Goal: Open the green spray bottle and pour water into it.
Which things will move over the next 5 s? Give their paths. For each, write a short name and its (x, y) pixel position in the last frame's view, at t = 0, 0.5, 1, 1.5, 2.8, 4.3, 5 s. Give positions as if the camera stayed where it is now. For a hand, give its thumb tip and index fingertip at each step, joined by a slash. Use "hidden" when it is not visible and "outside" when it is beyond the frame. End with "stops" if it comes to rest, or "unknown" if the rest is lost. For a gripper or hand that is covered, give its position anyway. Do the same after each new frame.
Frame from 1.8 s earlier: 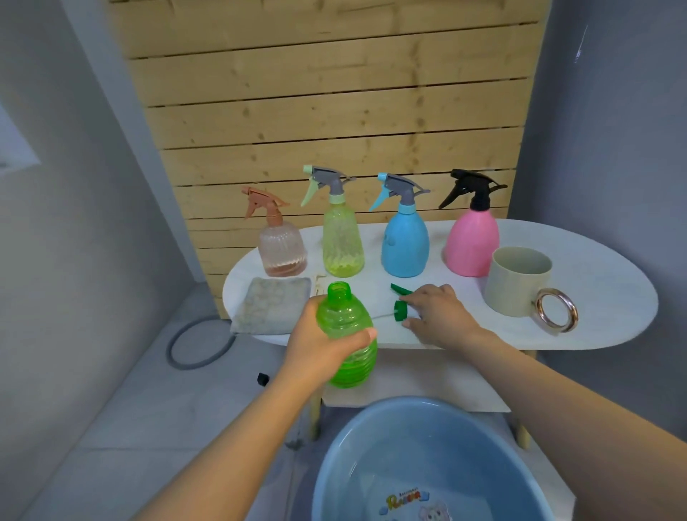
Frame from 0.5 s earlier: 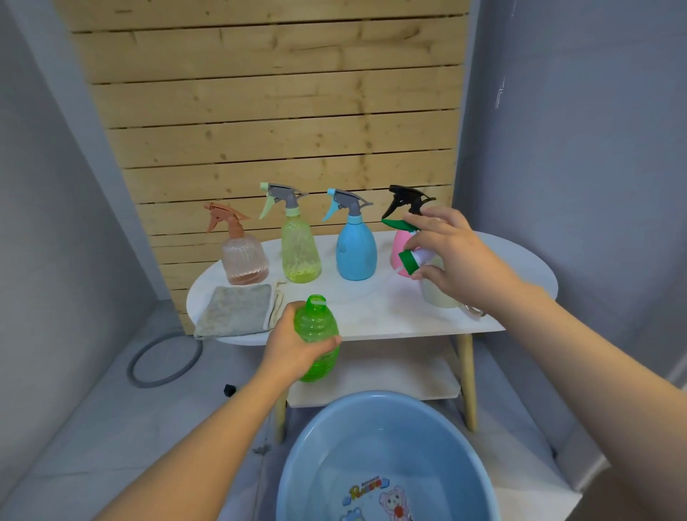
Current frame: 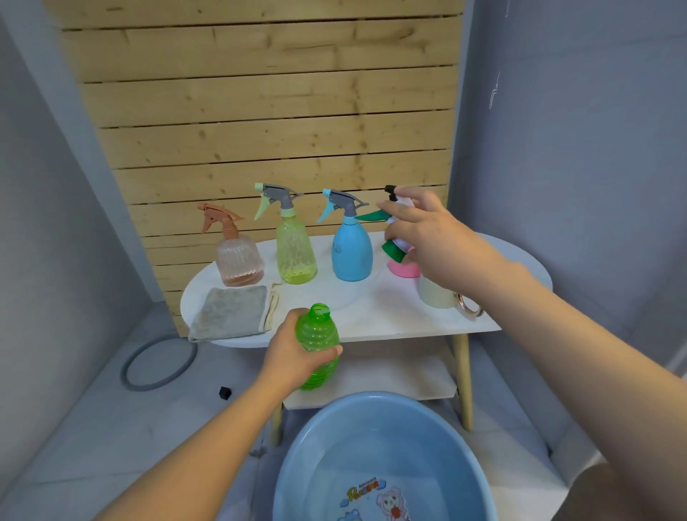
green ribbed spray bottle: (318, 345) (323, 344) (340, 345) (339, 338) (347, 330) (350, 326) (351, 322)
white spray head with green trigger: (393, 229) (343, 263) (337, 285) (340, 281) (335, 249) (330, 255) (335, 252)
left hand: (343, 350)/(315, 313) (351, 348)/(322, 314) (364, 346)/(341, 311) (363, 334)/(338, 308) (369, 324)/(350, 299) (375, 317)/(353, 288) (375, 313)/(351, 282)
right hand: (406, 246)/(387, 235) (336, 272)/(337, 254) (316, 301)/(337, 280) (317, 276)/(334, 269) (332, 269)/(340, 266) (327, 283)/(342, 270) (336, 269)/(331, 265)

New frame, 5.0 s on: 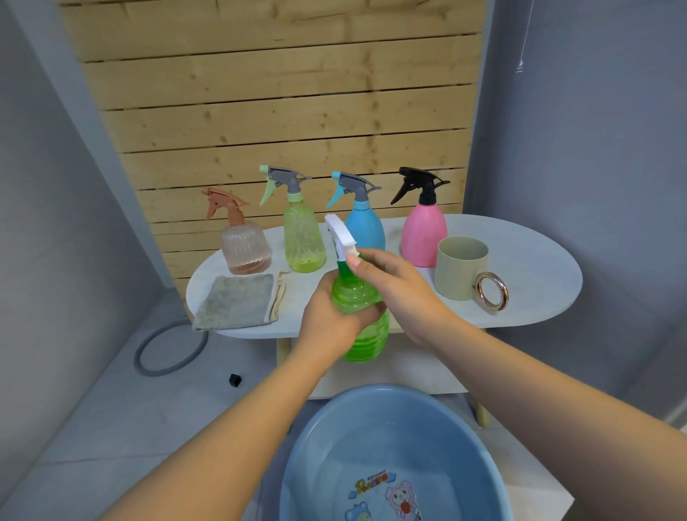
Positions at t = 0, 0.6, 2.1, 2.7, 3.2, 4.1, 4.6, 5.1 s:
green ribbed spray bottle: (361, 316) (372, 324) (364, 313) (367, 310) (374, 300) (368, 283) stops
white spray head with green trigger: (343, 240) (354, 241) (364, 227) (374, 229) (379, 223) (370, 224) stops
left hand: (387, 306)/(361, 272) (395, 315)/(377, 283) (383, 293)/(367, 266) (388, 291)/(370, 262) (389, 284)/(358, 231) (386, 266)/(356, 239) (369, 239)/(357, 233) (364, 247)/(351, 230)
right hand: (344, 258)/(339, 254) (365, 259)/(354, 252) (345, 265)/(363, 257) (349, 259)/(356, 256) (347, 248)/(357, 247) (375, 224)/(377, 220) (371, 224)/(368, 228) (380, 227)/(367, 232)

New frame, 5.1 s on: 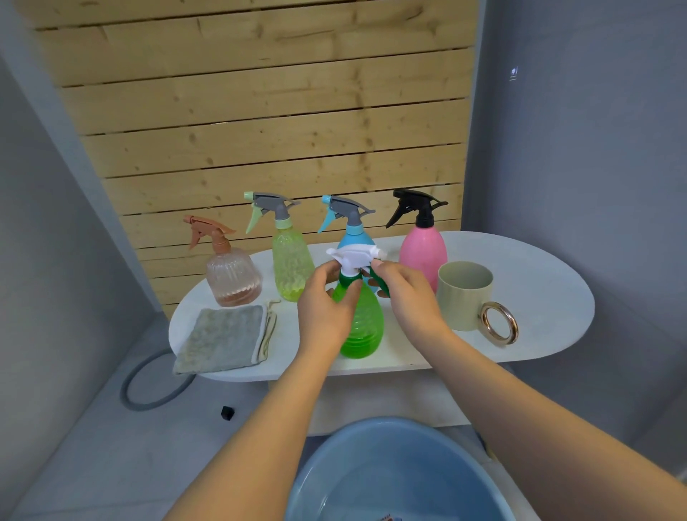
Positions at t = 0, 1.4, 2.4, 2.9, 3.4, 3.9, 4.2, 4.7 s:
green ribbed spray bottle: (360, 321) (361, 320) (356, 318) (347, 314) (343, 314) (361, 300) (425, 243) (512, 214)
white spray head with green trigger: (357, 258) (356, 257) (356, 256) (344, 260) (328, 259) (351, 234) (419, 165) (510, 151)
left hand: (358, 280)/(343, 261) (367, 274)/(355, 266) (359, 276)/(352, 277) (365, 305)/(333, 279) (366, 336)/(347, 295) (378, 319)/(352, 273) (445, 263)/(412, 224) (484, 225)/(496, 198)
right hand: (374, 260)/(360, 266) (373, 257)/(360, 264) (345, 326)/(352, 287) (368, 318)/(366, 288) (345, 316)/(352, 278) (342, 294)/(359, 265) (406, 227)/(428, 202) (495, 194)/(516, 173)

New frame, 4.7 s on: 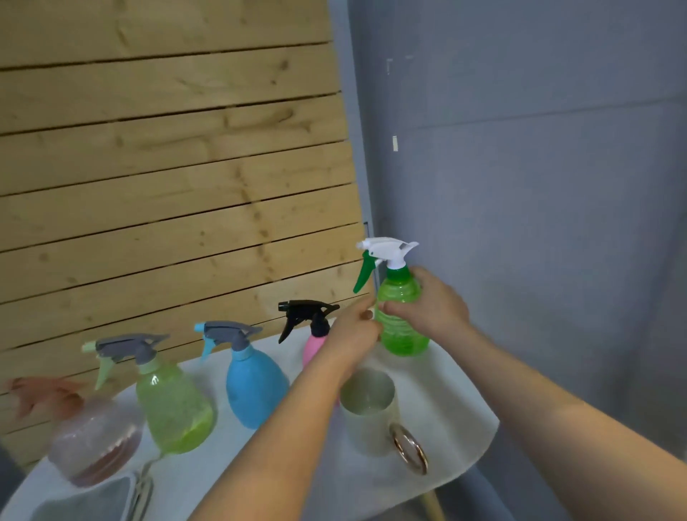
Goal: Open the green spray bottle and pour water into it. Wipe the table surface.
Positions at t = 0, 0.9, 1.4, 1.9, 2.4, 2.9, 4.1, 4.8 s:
green ribbed spray bottle: (401, 314) (402, 343) stops
white spray head with green trigger: (385, 252) (388, 294) stops
gray folded cloth: (97, 503) (97, 503) (97, 503) (97, 503) (121, 493) (144, 501) (290, 459) (183, 488)
pale mug with gold ring handle: (370, 409) (370, 409) (370, 409) (370, 409) (370, 409) (370, 409) (372, 407) (275, 443)
left hand: (376, 330)/(385, 297) (394, 341)/(398, 333) (370, 386)/(359, 355) outside outside outside (331, 495)/(308, 438) (189, 508)/(179, 465)
right hand: (379, 299)/(397, 271) (388, 333)/(408, 308) (386, 369)/(392, 351) outside outside outside (395, 416)/(411, 411) (300, 444)/(308, 435)

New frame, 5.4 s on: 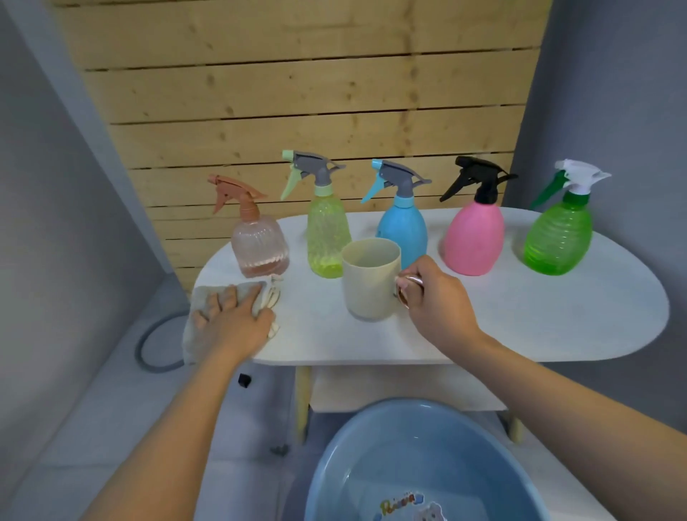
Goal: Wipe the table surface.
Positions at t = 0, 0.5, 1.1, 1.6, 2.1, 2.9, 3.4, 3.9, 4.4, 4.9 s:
gray folded cloth: (231, 315) (353, 319) (549, 307) (624, 312) (558, 331) (415, 321) (417, 321) (334, 315) (252, 319) (274, 323)
pale mug with gold ring handle: (371, 278) (447, 272) (624, 269) outside (632, 277) (541, 290) stops
left hand: (264, 308)/(255, 279) (386, 323)/(381, 289) (568, 327)/(558, 290) (625, 338)/(635, 304) (556, 347)/(548, 310) (428, 320)/(413, 289) (430, 321)/(417, 288) (358, 310)/(344, 282) (285, 313)/(270, 285) (301, 312)/(286, 287)
right hand: (403, 274)/(406, 278) (486, 270)/(489, 265) (678, 276)/(679, 273) outside outside/(686, 283) (589, 301)/(585, 300) (596, 282)/(589, 263) (413, 320)/(403, 291) (371, 330)/(360, 309) (376, 323)/(368, 301)

